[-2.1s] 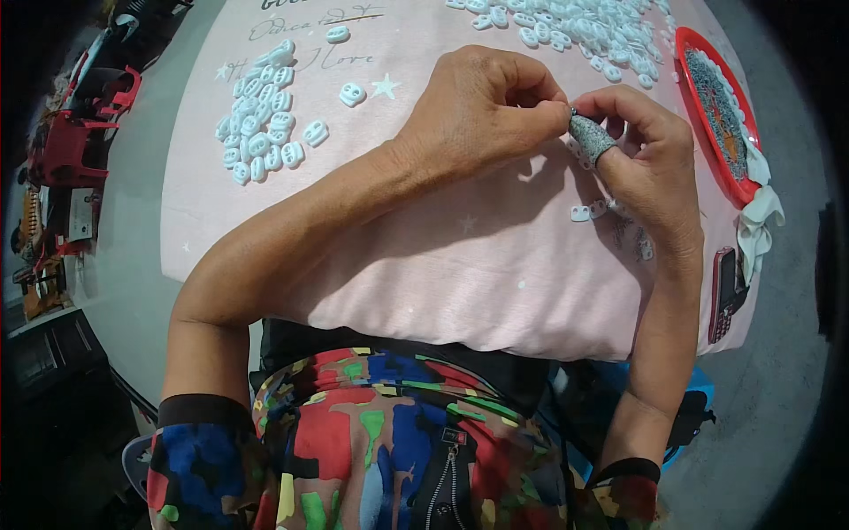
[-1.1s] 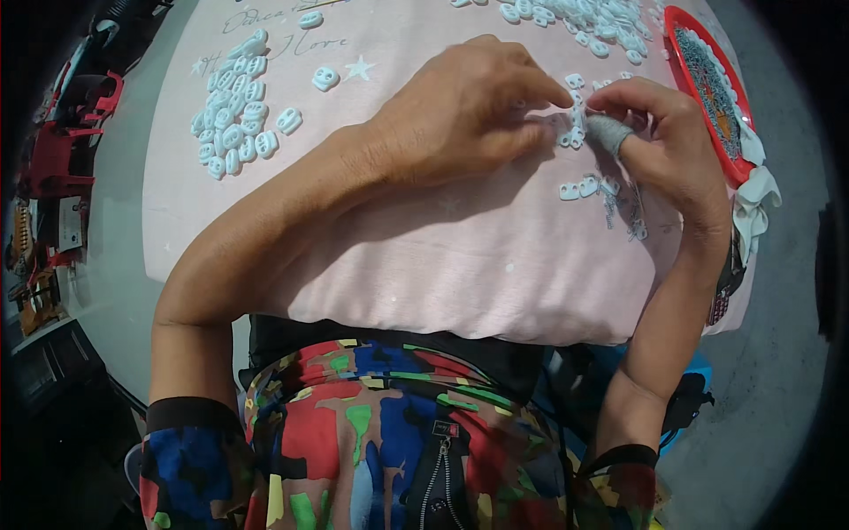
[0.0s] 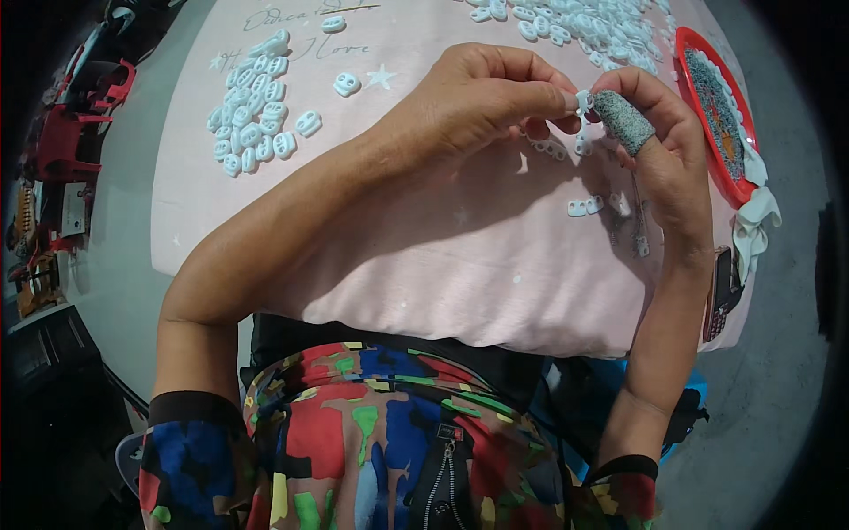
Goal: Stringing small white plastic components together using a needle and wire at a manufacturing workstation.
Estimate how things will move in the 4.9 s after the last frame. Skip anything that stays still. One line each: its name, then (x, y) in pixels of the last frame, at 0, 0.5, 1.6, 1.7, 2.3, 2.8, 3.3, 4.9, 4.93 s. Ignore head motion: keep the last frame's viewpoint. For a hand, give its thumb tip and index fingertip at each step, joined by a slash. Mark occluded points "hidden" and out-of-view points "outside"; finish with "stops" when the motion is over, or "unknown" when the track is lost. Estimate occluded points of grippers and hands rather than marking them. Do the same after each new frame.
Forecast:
small white plastic insert: (582, 102) (571, 94) (565, 90) (565, 87) stops
left hand: (570, 103)/(573, 101) (562, 84)/(567, 87) (563, 87)/(564, 85) (558, 81)/(558, 82) (559, 78)/(561, 77) (565, 79)/(566, 77) (565, 81)/(566, 80) (564, 74)/(568, 81) (564, 73)/(567, 79)
right hand: (610, 107)/(594, 94) (603, 112)/(586, 89) (592, 106)/(583, 93) (592, 101)/(582, 87) (591, 104)/(578, 85) (598, 102)/(583, 87) stops

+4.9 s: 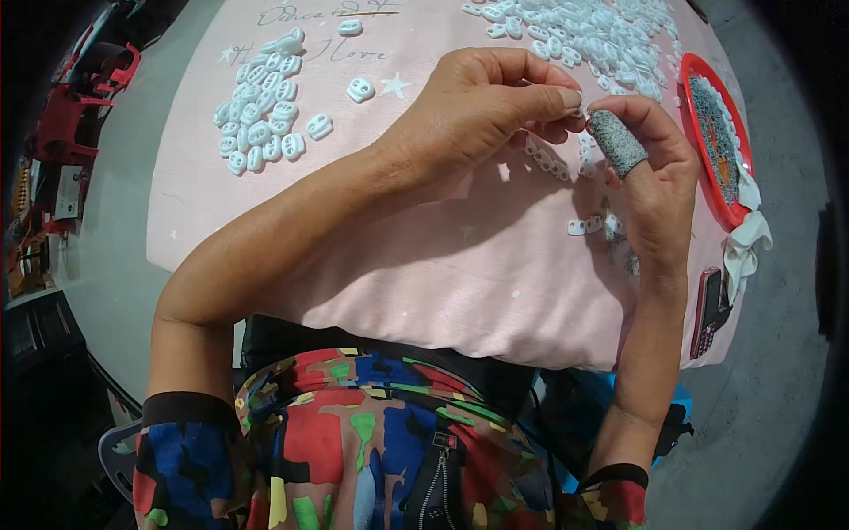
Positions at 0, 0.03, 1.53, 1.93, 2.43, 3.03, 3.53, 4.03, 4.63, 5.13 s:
small white plastic insert: (581, 107) (580, 106) (585, 109) (585, 108) (583, 114) (583, 103) (578, 122) (576, 114) (540, 96) (504, 82)
left hand: (576, 97)/(578, 103) (577, 97)/(578, 102) (581, 106)/(585, 103) (582, 105)/(586, 104) (587, 115)/(586, 107) (575, 99)/(576, 96) (577, 116)/(575, 116) (578, 108)/(573, 119) outside/(471, 16) (509, 72)/(508, 84)
right hand: (605, 126)/(596, 109) (604, 125)/(594, 108) (607, 123)/(596, 105) (610, 123)/(595, 105) (604, 131)/(600, 108) (609, 130)/(599, 97) (592, 131)/(588, 114) (589, 123)/(588, 108) (602, 125)/(582, 84) (606, 133)/(580, 88)

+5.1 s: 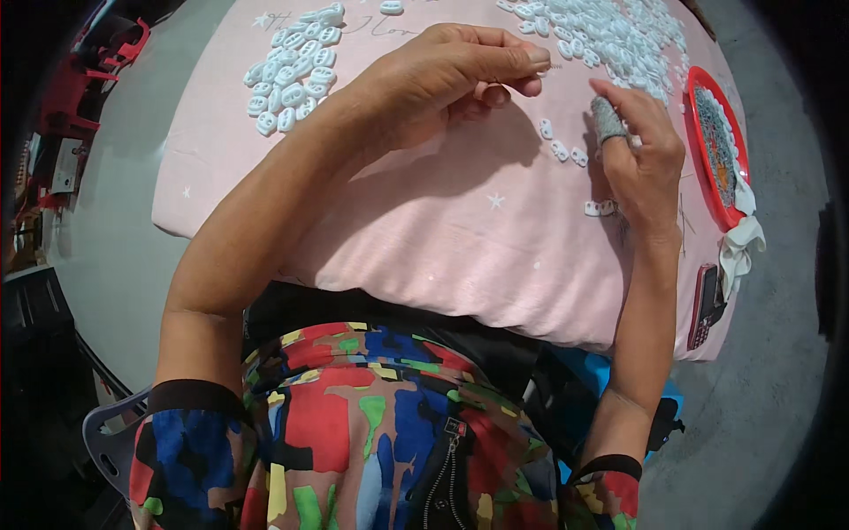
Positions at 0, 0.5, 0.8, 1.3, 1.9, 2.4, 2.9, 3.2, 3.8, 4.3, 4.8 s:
small white plastic insert: (543, 70) (539, 60) (539, 71) (541, 83) (547, 83) (541, 82) (544, 92) (542, 93) (542, 89) (545, 88) hidden
white oval plastic housing: hidden (556, 49) (560, 75) (568, 90) (571, 89) (567, 89) (558, 93) (558, 93) (552, 91) (553, 88) (559, 82)
left hand: (550, 61)/(544, 73) (540, 53)/(540, 65) (545, 71)/(550, 64) (542, 82)/(544, 76) (550, 80)/(551, 76) (558, 74)/(554, 68) (548, 83)/(550, 81) (540, 84)/(540, 89) (539, 81)/(537, 86) (548, 84)/(543, 81) (553, 81)/(551, 83)
right hand: (620, 128)/(600, 86) (593, 69)/(569, 39) (585, 89)/(570, 60) (590, 114)/(567, 82) (593, 105)/(573, 78) (591, 108)/(568, 78) (584, 110)/(559, 79) (582, 111)/(558, 78) (573, 113)/(552, 78) stops

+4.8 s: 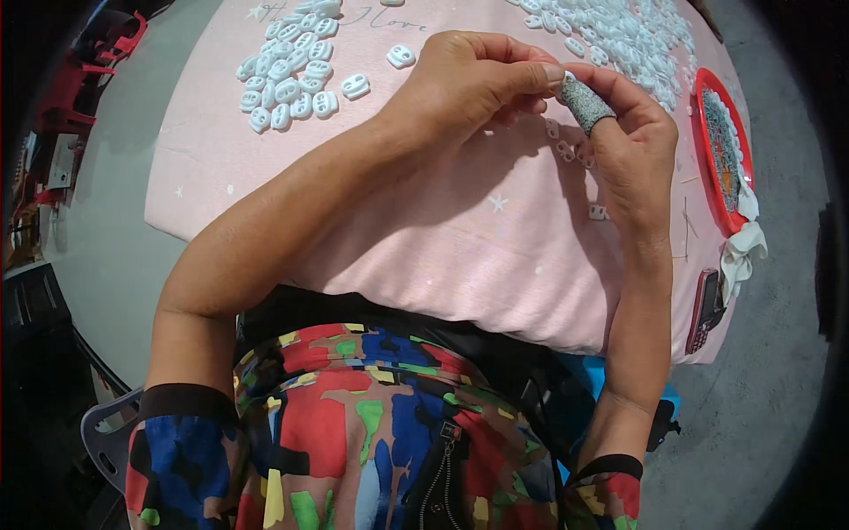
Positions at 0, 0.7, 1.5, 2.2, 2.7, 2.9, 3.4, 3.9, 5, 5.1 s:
white oval plastic housing: (566, 79) (560, 83) (568, 89) (570, 97) (573, 90) (573, 93) (574, 92) (572, 88) (583, 88) (583, 90)
left hand: (562, 79)/(558, 80) (558, 72)/(554, 83) (563, 77)/(561, 86) (568, 80)/(559, 88) (567, 80)/(559, 88) (567, 79)/(559, 87) (567, 83)/(559, 92) (561, 80)/(552, 94) (573, 75)/(565, 95) (572, 75)/(564, 98)
right hand: (583, 106)/(564, 72) (550, 104)/(554, 69) (554, 108)/(560, 66) (562, 110)/(562, 63) (555, 111)/(565, 66) (555, 113)/(566, 68) (560, 112)/(568, 64) (568, 110)/(566, 63) (570, 113)/(573, 59) (574, 115)/(575, 62)

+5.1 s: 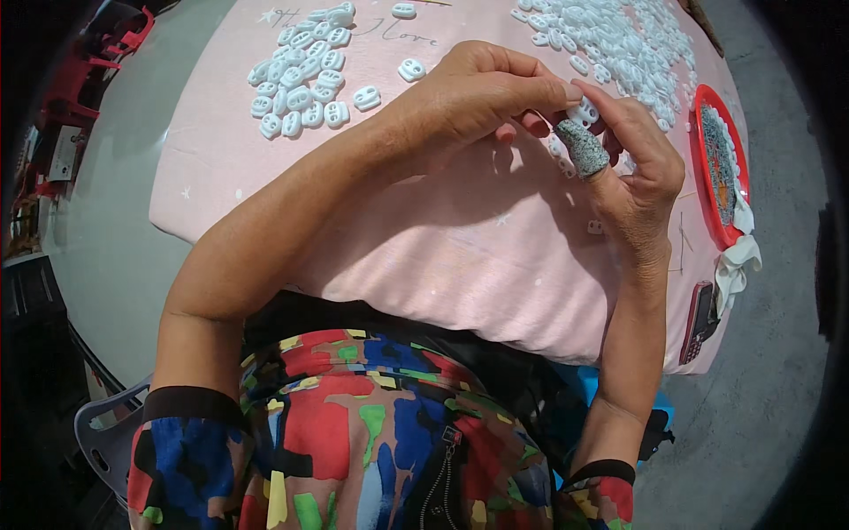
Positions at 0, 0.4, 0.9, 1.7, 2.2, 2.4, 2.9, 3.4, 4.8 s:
left hand: (577, 96)/(568, 118) (577, 107)/(560, 126) (580, 100)/(573, 118) (575, 105)/(560, 111) (576, 118)/(563, 120) (573, 123)/(558, 122) (574, 117)/(560, 119) (573, 96)/(565, 110) (572, 103)/(562, 118)
right hand: (576, 133)/(580, 83) (595, 145)/(578, 93) (572, 137)/(582, 85) (623, 130)/(595, 95) (606, 126)/(585, 108) (598, 126)/(578, 111) (612, 122)/(591, 104) (631, 118)/(602, 107) (607, 119)/(585, 108)

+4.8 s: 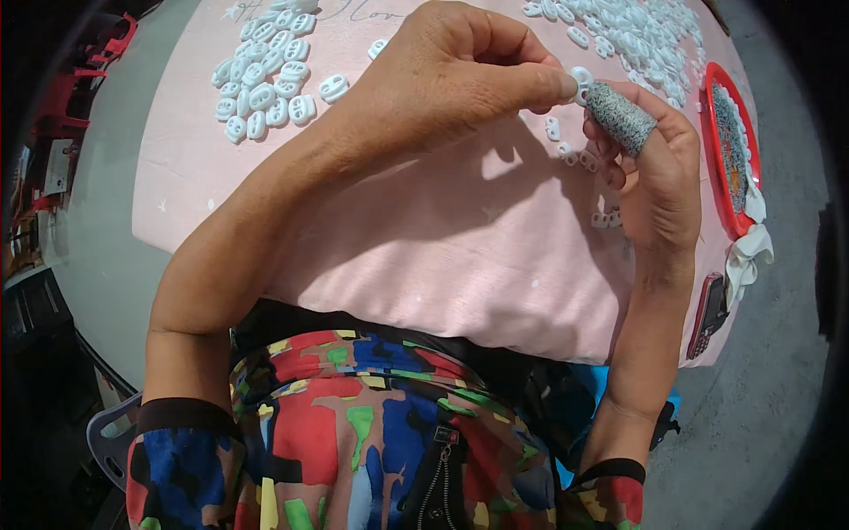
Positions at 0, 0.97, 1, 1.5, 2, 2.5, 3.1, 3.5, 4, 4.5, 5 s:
small white plastic insert: (573, 93) (573, 97) (573, 97) (574, 100) (577, 112) (572, 89) (564, 93) (565, 107) (567, 120) (564, 123) (563, 131)
white oval plastic housing: (581, 86) (578, 83) (579, 83) (586, 92) (593, 104) (584, 79) (576, 82) (574, 98) (573, 112) (572, 119) (569, 127)
left hand: (570, 81)/(559, 98) (560, 78)/(558, 94) (561, 79)/(560, 96) (574, 78)/(573, 103) (573, 88)/(567, 106) (568, 77)/(565, 87) (559, 80)/(554, 95) (567, 96)/(553, 107) (568, 106)/(548, 123) (569, 112)/(544, 128) (561, 121)/(543, 132)
right hand: (613, 100)/(585, 86) (564, 117)/(576, 56) (565, 117)/(576, 57) (577, 123)/(580, 65) (583, 137)/(583, 69) (588, 120)/(579, 94) (577, 123)/(570, 103) (567, 130)/(570, 75) (570, 139)/(570, 91) (566, 140)/(568, 96) (567, 149)/(572, 122)

